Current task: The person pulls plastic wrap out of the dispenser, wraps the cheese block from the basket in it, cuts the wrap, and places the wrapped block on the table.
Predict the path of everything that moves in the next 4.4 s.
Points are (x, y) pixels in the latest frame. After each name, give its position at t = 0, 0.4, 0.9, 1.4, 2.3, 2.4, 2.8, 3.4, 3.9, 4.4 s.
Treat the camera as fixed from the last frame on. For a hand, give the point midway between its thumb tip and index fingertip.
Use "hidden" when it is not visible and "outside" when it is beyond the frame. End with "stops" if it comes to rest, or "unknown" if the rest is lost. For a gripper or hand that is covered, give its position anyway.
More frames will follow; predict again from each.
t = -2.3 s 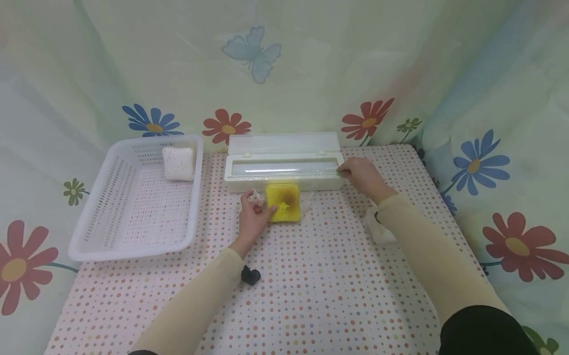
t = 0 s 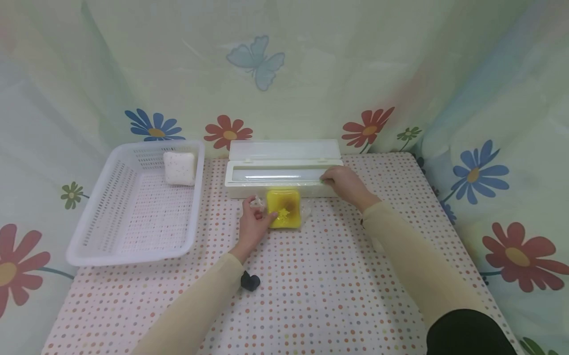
left hand: (277, 204) (275, 202) (282, 202) (264, 198) (254, 193) (252, 187) (251, 177) stops

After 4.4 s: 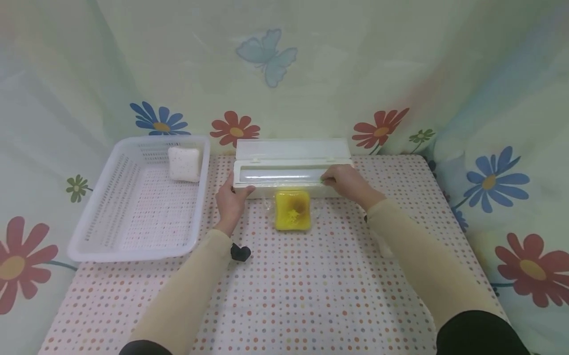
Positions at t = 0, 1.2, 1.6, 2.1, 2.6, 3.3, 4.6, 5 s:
green sliding cutter: (325, 182) (270, 183) (258, 183) (250, 183) (243, 184) (235, 185) hidden hidden
left hand: (256, 178) (255, 178) (255, 178) (255, 177) (255, 178) (250, 181) (267, 183) (268, 189)
right hand: (334, 182) (282, 182) (270, 182) (262, 183) (256, 183) (250, 182) (332, 179) (332, 186)

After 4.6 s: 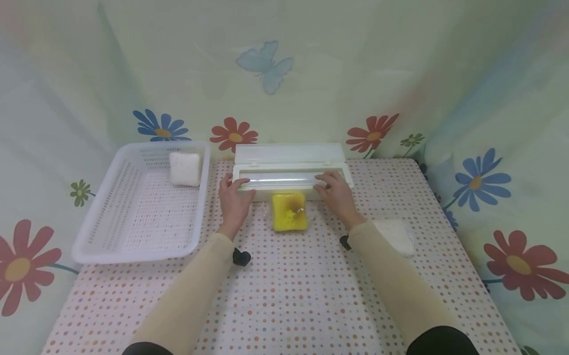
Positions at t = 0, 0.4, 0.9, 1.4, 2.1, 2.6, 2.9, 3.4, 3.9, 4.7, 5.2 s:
yellow cheese block: (290, 212) (290, 212) (290, 212) (290, 212) (291, 213) (297, 232) stops
clear plastic wrap sheet: (289, 204) (288, 204) (288, 208) (292, 210) (293, 213) (299, 236) (298, 240) (298, 237) (303, 235) stops
left hand: (265, 186) (266, 191) (266, 202) (280, 214) (287, 208) (294, 226) (294, 230) (292, 228) (300, 219) (318, 225) (312, 235)
right hand: (328, 181) (328, 188) (330, 194) (328, 203) (321, 205) (328, 226) (327, 229) (326, 228) (328, 234) (316, 259) (319, 259)

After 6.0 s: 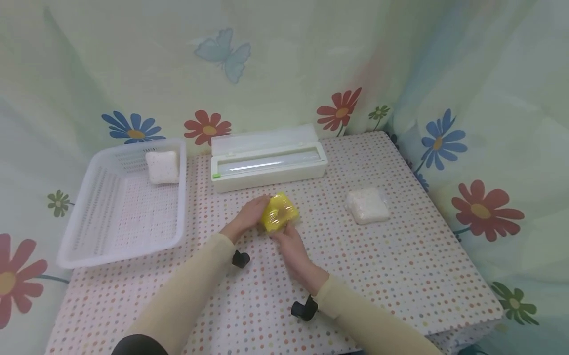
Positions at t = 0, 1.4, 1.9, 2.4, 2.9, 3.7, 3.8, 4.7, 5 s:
yellow cheese block: (279, 213) (278, 213) (277, 213) (280, 212) (280, 211) (281, 210) (281, 209) (280, 197) (278, 201)
clear plastic wrap sheet: (279, 214) (278, 216) (277, 216) (280, 214) (280, 211) (281, 210) (281, 209) (280, 197) (278, 201)
left hand: (283, 197) (294, 233) (293, 232) (284, 188) (288, 196) (272, 201) (272, 203) (277, 195) (277, 202)
right hand: (289, 223) (276, 197) (278, 197) unknown

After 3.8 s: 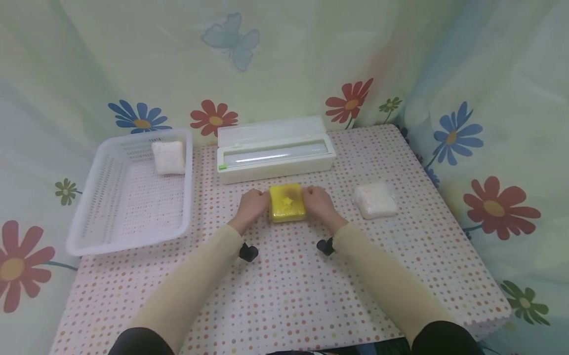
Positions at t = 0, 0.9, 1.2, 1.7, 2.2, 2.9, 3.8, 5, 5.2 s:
yellow cheese block: (287, 203) (287, 190) (284, 195) (285, 201) (286, 202) (283, 202) (284, 201) (399, 172) (404, 179)
clear plastic wrap sheet: (287, 203) (287, 190) (284, 195) (285, 201) (286, 202) (283, 202) (284, 201) (396, 172) (402, 179)
left hand: (278, 197) (284, 189) (284, 196) (284, 200) (275, 200) (216, 217) (196, 226) stops
right hand: (317, 192) (315, 185) (315, 193) (316, 200) (311, 194) (279, 205) (280, 204) (406, 171) (413, 178)

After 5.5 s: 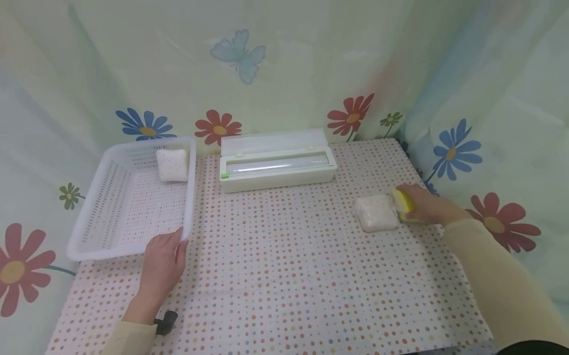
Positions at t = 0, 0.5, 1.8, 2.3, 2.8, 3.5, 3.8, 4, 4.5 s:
yellow cheese block: (407, 203) (412, 207) (421, 209) stops
clear plastic wrap sheet: (405, 203) (409, 207) (421, 209) stops
left hand: (196, 234) (197, 234) (216, 208) (251, 170) (245, 168) (246, 166) (246, 166) (245, 164) (242, 162)
right hand: (414, 201) (419, 206) (378, 171) (331, 159) (327, 155) (330, 156) (332, 155) (335, 154) (338, 151)

